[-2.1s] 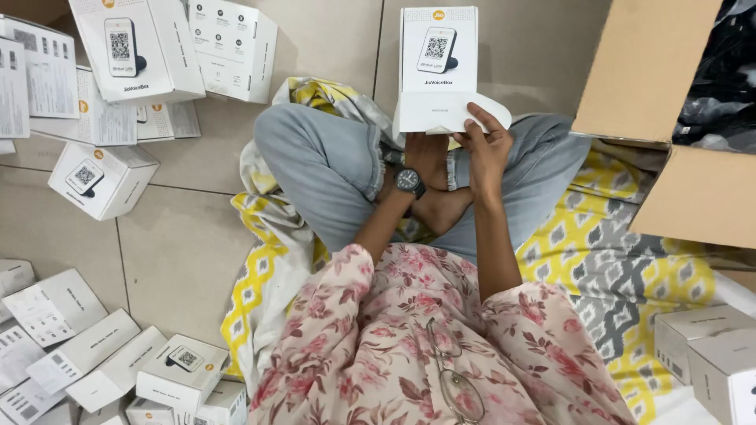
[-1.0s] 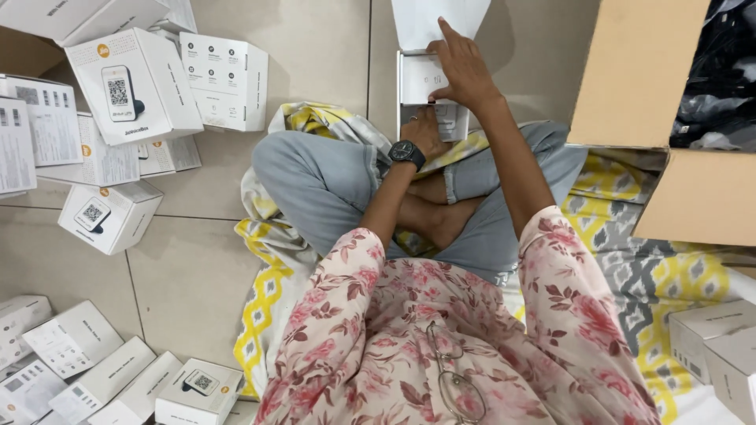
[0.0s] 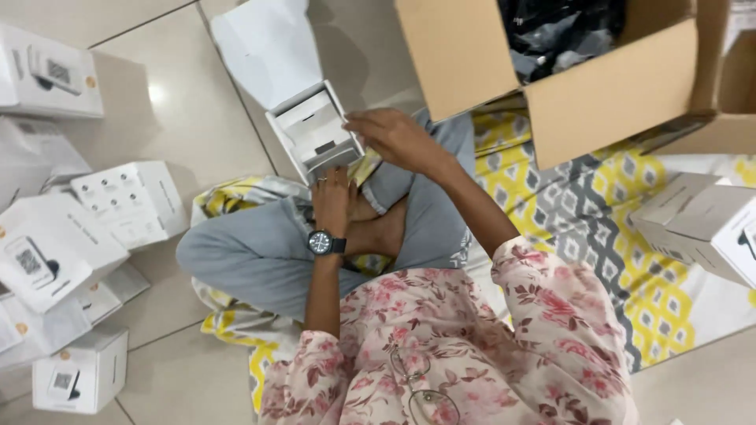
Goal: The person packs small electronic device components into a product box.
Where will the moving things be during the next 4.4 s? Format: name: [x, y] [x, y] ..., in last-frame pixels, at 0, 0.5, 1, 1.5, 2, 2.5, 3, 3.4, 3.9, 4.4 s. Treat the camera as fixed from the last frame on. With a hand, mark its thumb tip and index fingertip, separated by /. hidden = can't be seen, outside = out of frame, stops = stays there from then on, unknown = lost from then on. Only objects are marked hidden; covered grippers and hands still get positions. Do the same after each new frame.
white product box: [314, 132] [305, 142] [297, 149] [300, 156] [294, 171] [294, 171] [294, 171] [301, 159] stops
coiled black cable: hidden hidden hidden outside [311, 153] [274, 189] [274, 189] hidden hidden hidden
plastic-wrapped power adapter: hidden hidden hidden outside [275, 202] [282, 215] [315, 178] [311, 155] stops
left hand: [356, 183]/[345, 170] [359, 169]/[356, 161] [356, 173]/[354, 161] [356, 172]/[353, 158] [265, 202]/[271, 188] [274, 207]/[252, 192] [306, 179]/[301, 180] [282, 155]/[279, 120] [304, 163]/[284, 117] [293, 158]/[284, 117]
right hand: [364, 138]/[348, 124] outside outside outside [307, 161]/[299, 140] [293, 237]/[262, 208] [313, 172]/[315, 171] [312, 151]/[317, 154] [307, 160]/[312, 140] [309, 170]/[311, 159]

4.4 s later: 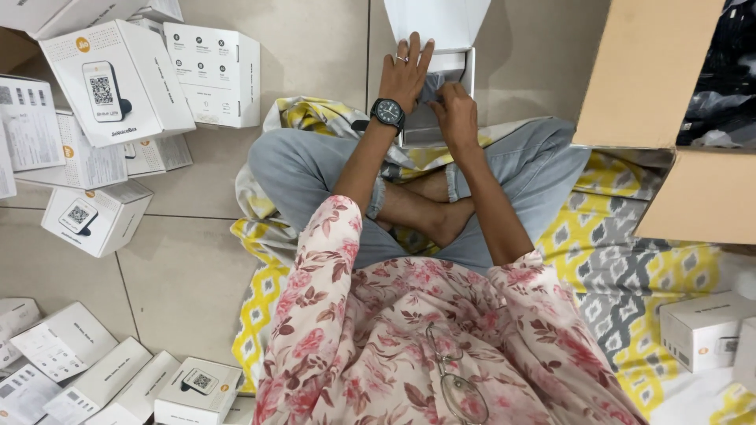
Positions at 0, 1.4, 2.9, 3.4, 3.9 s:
white product box: [436, 92] [430, 89] [421, 95] [426, 65] [425, 70]
left hand: [408, 85]/[430, 37] [415, 80]/[428, 21] outside [383, 69]/[381, 78] [384, 74]/[380, 77]
right hand: [430, 104]/[439, 94] [401, 140]/[403, 105] outside [453, 77]/[452, 74] [450, 96]/[445, 85]

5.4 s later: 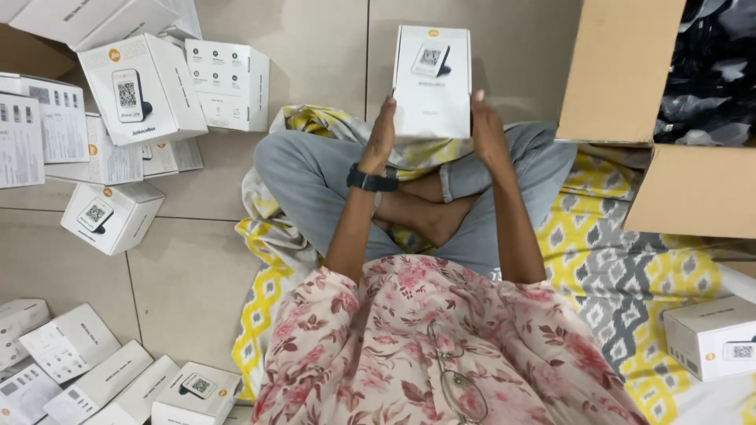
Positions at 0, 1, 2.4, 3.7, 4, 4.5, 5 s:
white product box: [432, 83] outside hidden [729, 370] stops
white product box: [111, 216] hidden [69, 238] [401, 98] [416, 84] [427, 93] [441, 97]
left hand: [389, 113]/[387, 99] [637, 243]/[661, 177] [122, 241]/[38, 215] [406, 126]/[376, 95] [419, 142]/[406, 117] [413, 128]/[397, 99] [421, 118]/[415, 112]
right hand: [481, 93]/[466, 117] [647, 277]/[675, 294] [263, 265]/[249, 253] [418, 130]/[436, 100] [459, 107]/[455, 109] [457, 110]/[479, 115] [461, 126]/[479, 133]

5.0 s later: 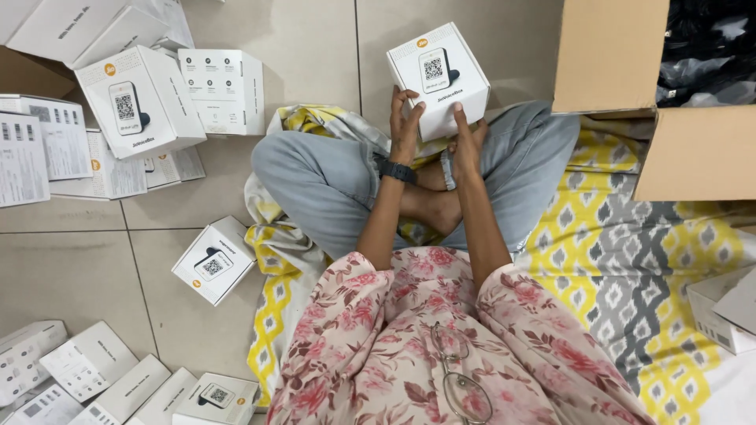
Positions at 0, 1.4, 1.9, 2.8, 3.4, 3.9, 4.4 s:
white product box: [438, 80] [425, 91] [416, 93] [416, 95] [418, 92] [415, 108] [422, 92]
left hand: [420, 103]/[414, 98] [441, 140]/[431, 116] [425, 134]/[425, 124] [424, 133]/[425, 131] [422, 140]/[421, 140] [400, 170]/[401, 160] [386, 124]/[382, 108]
right hand: [459, 106]/[477, 112] [442, 130]/[443, 124] [425, 75]/[418, 58] [426, 109]/[408, 57] [418, 116]/[410, 65] [416, 133]/[419, 110] [420, 129]/[415, 119]

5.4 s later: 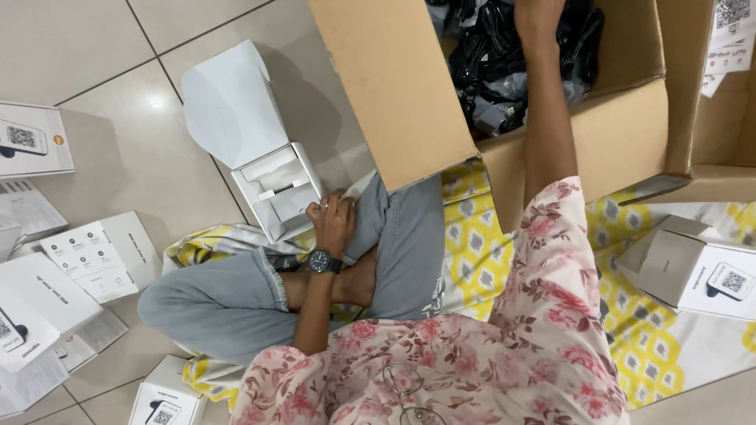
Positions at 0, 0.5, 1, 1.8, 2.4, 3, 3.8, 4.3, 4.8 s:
white product box: [279, 191] [281, 193] [283, 198] [293, 210] [293, 210] [293, 210] [310, 197] [307, 202] [305, 206]
plastic-wrapped power adapter: hidden hidden hidden [294, 237] [324, 242] [314, 226] [322, 188] [313, 193] [310, 192]
left hand: [352, 204]/[351, 200] [351, 206]/[350, 200] [356, 209]/[353, 195] [265, 263]/[278, 244] [318, 270]/[284, 241] [314, 250]/[294, 229] [291, 187]/[284, 161] [290, 186]/[286, 161] [299, 197]/[287, 167]

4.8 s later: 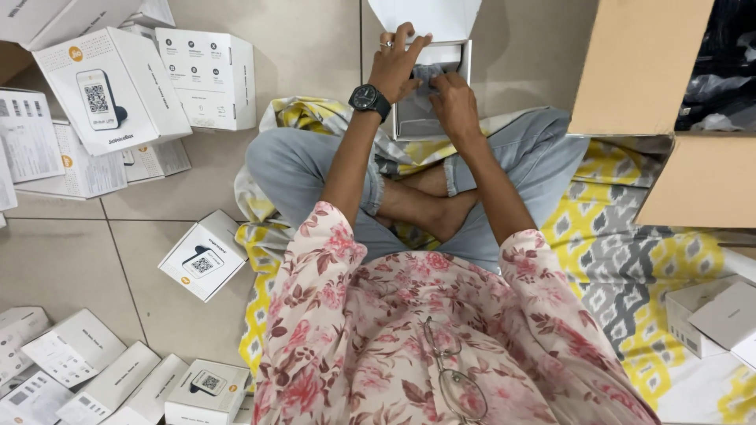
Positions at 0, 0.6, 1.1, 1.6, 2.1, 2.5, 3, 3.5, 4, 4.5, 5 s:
white product box: [431, 90] [430, 92] [428, 93] [430, 99] [426, 90] [433, 54] [431, 57] [431, 68] [431, 76] [434, 66] [508, 58]
left hand: [417, 81]/[429, 37] [419, 77]/[433, 23] [421, 61]/[422, 36] [410, 57]/[420, 47] outside [392, 33]/[383, 32] [392, 64]/[386, 56] [387, 44]/[371, 8] [386, 82]/[389, 78] [407, 82]/[397, 49] [460, 109]/[443, 83]
right hand: [432, 96]/[434, 81] [416, 142]/[418, 119] [415, 114]/[411, 88] [419, 114]/[412, 77] outside [482, 44]/[494, 24] [452, 83]/[456, 82] [471, 60]/[500, 27] [476, 89]/[462, 103] [447, 99]/[471, 50] [513, 133]/[540, 104]

